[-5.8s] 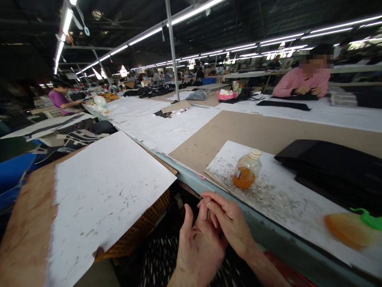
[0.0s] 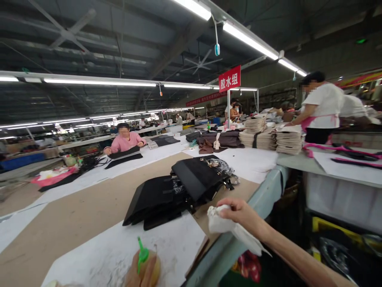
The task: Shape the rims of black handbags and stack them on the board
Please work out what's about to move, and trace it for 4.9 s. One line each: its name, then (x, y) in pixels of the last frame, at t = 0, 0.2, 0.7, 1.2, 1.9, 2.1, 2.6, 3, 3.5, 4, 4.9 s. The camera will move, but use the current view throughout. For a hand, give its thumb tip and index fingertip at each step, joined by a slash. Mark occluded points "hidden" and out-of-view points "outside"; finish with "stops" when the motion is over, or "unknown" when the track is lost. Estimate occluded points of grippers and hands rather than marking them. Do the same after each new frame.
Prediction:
squeeze bottle with green nozzle: hidden (147, 263) (142, 275) (142, 275) (142, 275) (142, 275) (142, 275) (142, 275) (142, 275) (148, 276) outside
white wiping cloth: (232, 227) (212, 253) outside outside outside outside outside outside outside outside outside
right hand: (220, 210)/(216, 207) (208, 239)/(206, 239) outside outside outside outside outside outside (169, 276)/(168, 273) (167, 233)/(160, 230) outside/(148, 279)

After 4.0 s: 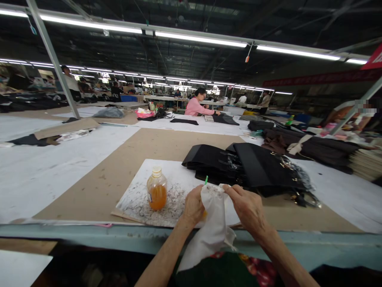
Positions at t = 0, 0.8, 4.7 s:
squeeze bottle with green nozzle: (204, 207) (207, 261) hidden
white wiping cloth: (210, 227) (223, 281) outside
left hand: (210, 197)/(213, 195) (214, 247)/(216, 251) unknown
right hand: (232, 193)/(224, 187) (230, 233)/(217, 210) (243, 260)/(236, 256)

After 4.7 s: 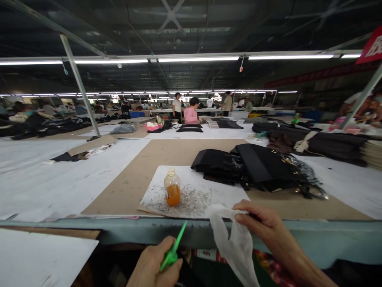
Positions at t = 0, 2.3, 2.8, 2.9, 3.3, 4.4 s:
white wiping cloth: (235, 243) (201, 268) (217, 235) (220, 229) (211, 284) (271, 259)
right hand: (235, 215)/(232, 217) (220, 280)/(234, 278) unknown

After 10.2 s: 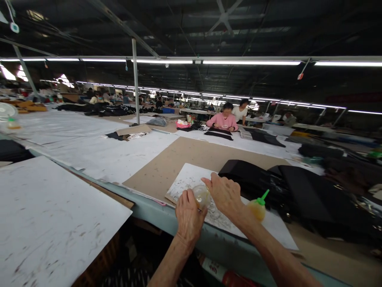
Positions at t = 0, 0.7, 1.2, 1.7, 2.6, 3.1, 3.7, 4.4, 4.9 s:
clear plastic bottle of amber glue: (200, 199) (208, 208) (216, 240) (216, 266) (217, 276) (217, 283) (225, 259) (215, 234) (205, 199)
small off-white bottle cap: hidden (216, 193) (225, 200) (231, 211) (238, 222) (244, 230) (248, 214) (238, 193) (234, 186)
left hand: (201, 207)/(193, 192) (209, 217)/(203, 202) (220, 245)/(226, 222) (209, 238)/(236, 259) unknown

